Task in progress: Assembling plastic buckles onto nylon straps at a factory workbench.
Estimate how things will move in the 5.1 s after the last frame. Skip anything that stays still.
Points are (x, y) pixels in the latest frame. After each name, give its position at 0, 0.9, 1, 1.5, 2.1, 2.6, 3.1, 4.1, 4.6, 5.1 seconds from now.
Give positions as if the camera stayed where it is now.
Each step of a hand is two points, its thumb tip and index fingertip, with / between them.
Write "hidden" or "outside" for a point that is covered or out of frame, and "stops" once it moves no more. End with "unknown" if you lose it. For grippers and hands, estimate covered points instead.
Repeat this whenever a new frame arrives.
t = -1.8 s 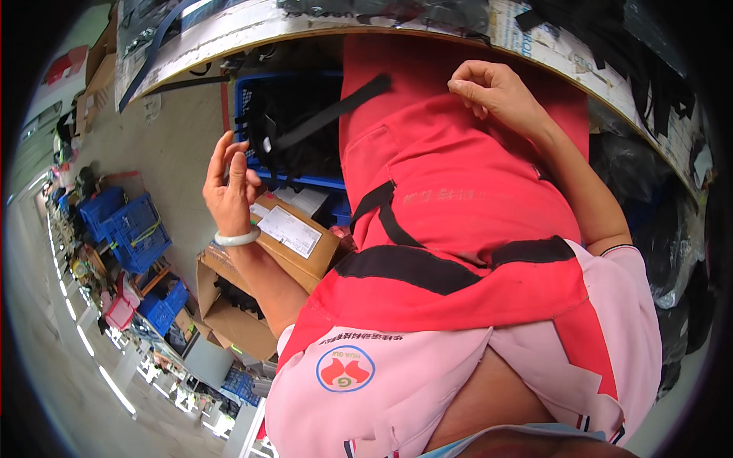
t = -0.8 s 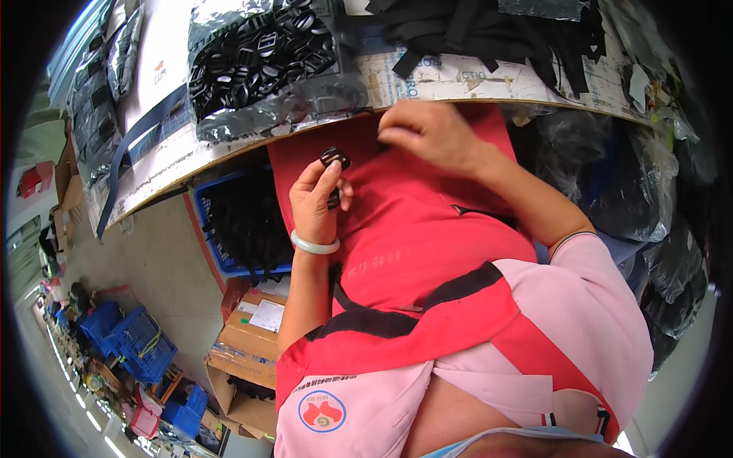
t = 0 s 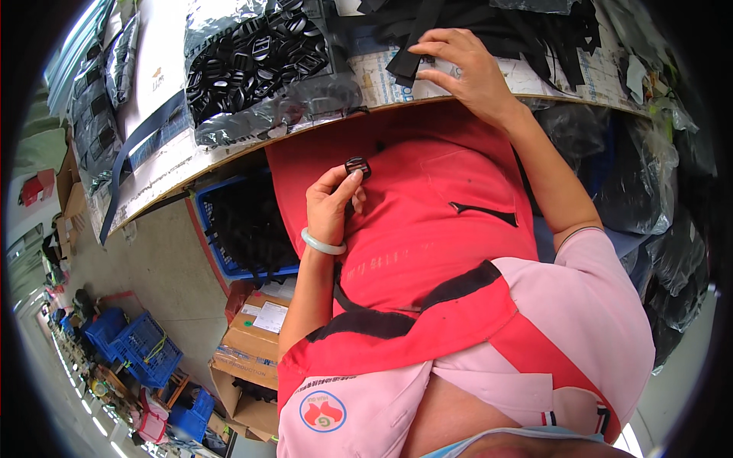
black plastic buckle: (357, 167) (356, 145) (352, 144) (359, 157) (356, 146) (367, 161) (249, 243) hidden hidden hidden
black nylon strap: (417, 41) (405, 186) (405, 180) (402, 174) (378, 172) (374, 185) (305, 200) hidden hidden hidden
black plastic buckle: hidden hidden hidden hidden hidden hidden hidden (342, 180) (334, 163) (355, 165)
black nylon strap: hidden hidden hidden hidden hidden hidden hidden (413, 48) (415, 56) (429, 55)
left hand: (357, 173)/(361, 169) (355, 161)/(360, 150) (354, 162)/(356, 149) (357, 170)/(357, 158) (349, 155)/(349, 145) (358, 168)/(358, 154) (239, 249)/(249, 234) (339, 177)/(335, 175) (349, 166)/(348, 165) (358, 173)/(358, 170)
right hand: (424, 77)/(416, 51) (371, 160)/(375, 168) (368, 147)/(372, 161) (368, 146)/(361, 151) (376, 162)/(386, 160) (374, 148)/(381, 160) (371, 168)/(365, 160) (391, 128)/(385, 120) (411, 97)/(408, 86) (422, 106)/(411, 96)

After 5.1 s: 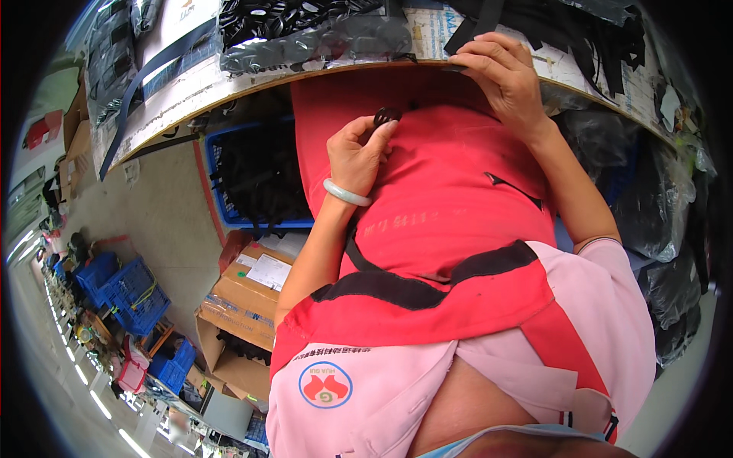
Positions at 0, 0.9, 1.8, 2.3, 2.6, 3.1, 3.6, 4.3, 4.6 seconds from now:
black plastic buckle: (387, 116) (393, 113) (395, 104) (391, 103) (403, 104) (339, 156) hidden hidden hidden
black nylon strap: (488, 18) (440, 141) (432, 139) (411, 123) (412, 123) (370, 147) hidden hidden hidden
handful of black plastic buckles: hidden hidden hidden hidden hidden hidden hidden (300, 6) (275, 7)
left hand: (389, 123)/(389, 122) (389, 127)/(386, 117) (384, 116)/(389, 110) (387, 110)/(389, 101) (396, 116)/(394, 103) (330, 160)/(335, 149) (253, 191)/(245, 182) (313, 18)/outside outside
right hand: (470, 68)/(461, 54) (408, 109)/(413, 121) (404, 98)/(396, 105) (419, 112)/(416, 110) (412, 105)/(414, 96) (414, 75)/(412, 85) (400, 112)/(400, 116) stops

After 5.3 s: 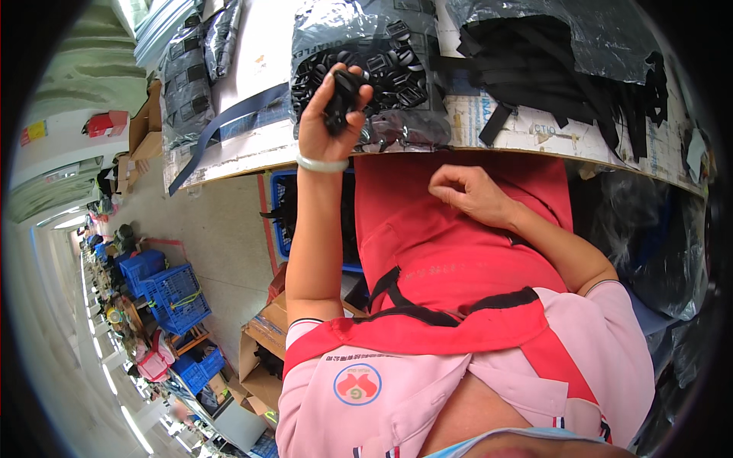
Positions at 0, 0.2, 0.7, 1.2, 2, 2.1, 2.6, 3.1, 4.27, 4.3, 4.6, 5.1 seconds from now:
handful of black plastic buckles: (341, 101) (391, 148) (394, 195) (412, 210) (420, 214) (421, 213) (423, 213) (435, 213) (446, 222) (447, 223) (442, 216) (429, 211)
black plastic buckle: hidden hidden hidden hidden hidden hidden (462, 176) (451, 176) (466, 197) (469, 198) (452, 175) (443, 179)
left hand: (323, 80)/(337, 68) (374, 123)/(394, 108) (381, 166)/(402, 157) (408, 179)/(424, 192) (428, 191)/(436, 190) (425, 186)/(438, 190) (427, 184)/(436, 193) (448, 186)/(451, 182) (465, 206)/(463, 204) (468, 208)/(467, 206) (451, 189)/(453, 189) (438, 186)/(443, 190)
right hand: (437, 193)/(434, 192) (435, 143)/(426, 138) (455, 184)/(452, 176) (457, 160)/(448, 147) (459, 158)/(457, 140) (460, 157)/(459, 146) (465, 178)/(453, 165) (461, 169)/(459, 167) (514, 180)/(513, 178) (493, 190)/(491, 188) (459, 184)/(460, 191) (491, 169)/(490, 159)

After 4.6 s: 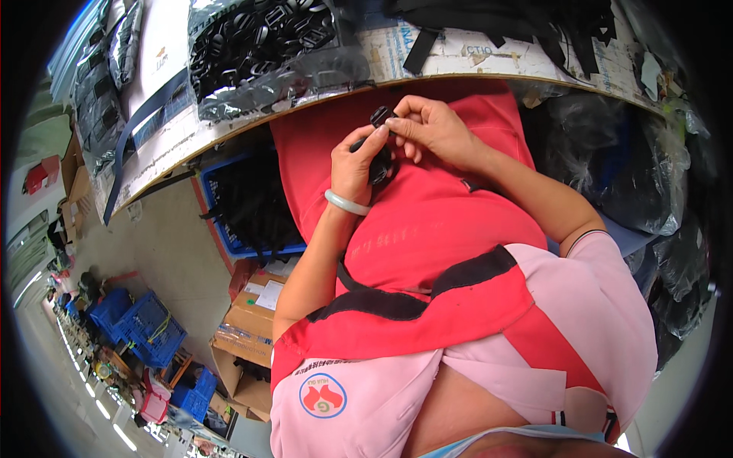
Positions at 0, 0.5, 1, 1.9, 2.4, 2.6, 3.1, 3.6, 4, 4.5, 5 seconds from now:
handful of black plastic buckles: (380, 165) (364, 161) (370, 164) (365, 153) (363, 163) (366, 162) (366, 167) (344, 193) (291, 232) (261, 240) (327, 210)
black plastic buckle: (383, 117) (374, 123) (378, 125) (376, 125) (375, 127) (379, 120) (380, 125) (364, 154) (299, 194) hidden hidden
black nylon strap: (421, 49) (431, 48) (419, 158) (419, 151) (416, 156) (391, 130) (392, 144) (370, 175) (336, 181) hidden hidden
left hand: (385, 132)/(387, 133) (369, 130)/(376, 135) (378, 141)/(378, 136) (378, 140)/(374, 132) (367, 130)/(375, 120) (369, 129)/(375, 120) (374, 136)/(372, 126) (354, 163)/(354, 151) (281, 199)/(294, 192) (239, 225)/(248, 216) (308, 181)/(331, 182)
right hand: (392, 124)/(396, 132) (427, 101)/(423, 89) (397, 134)/(402, 144) (388, 120)/(392, 130) (383, 126)/(379, 121) (396, 135)/(398, 125) (392, 125)/(401, 136) (367, 142)/(370, 153) (372, 175)/(367, 171) (365, 163)/(360, 161) (346, 165)/(345, 172)

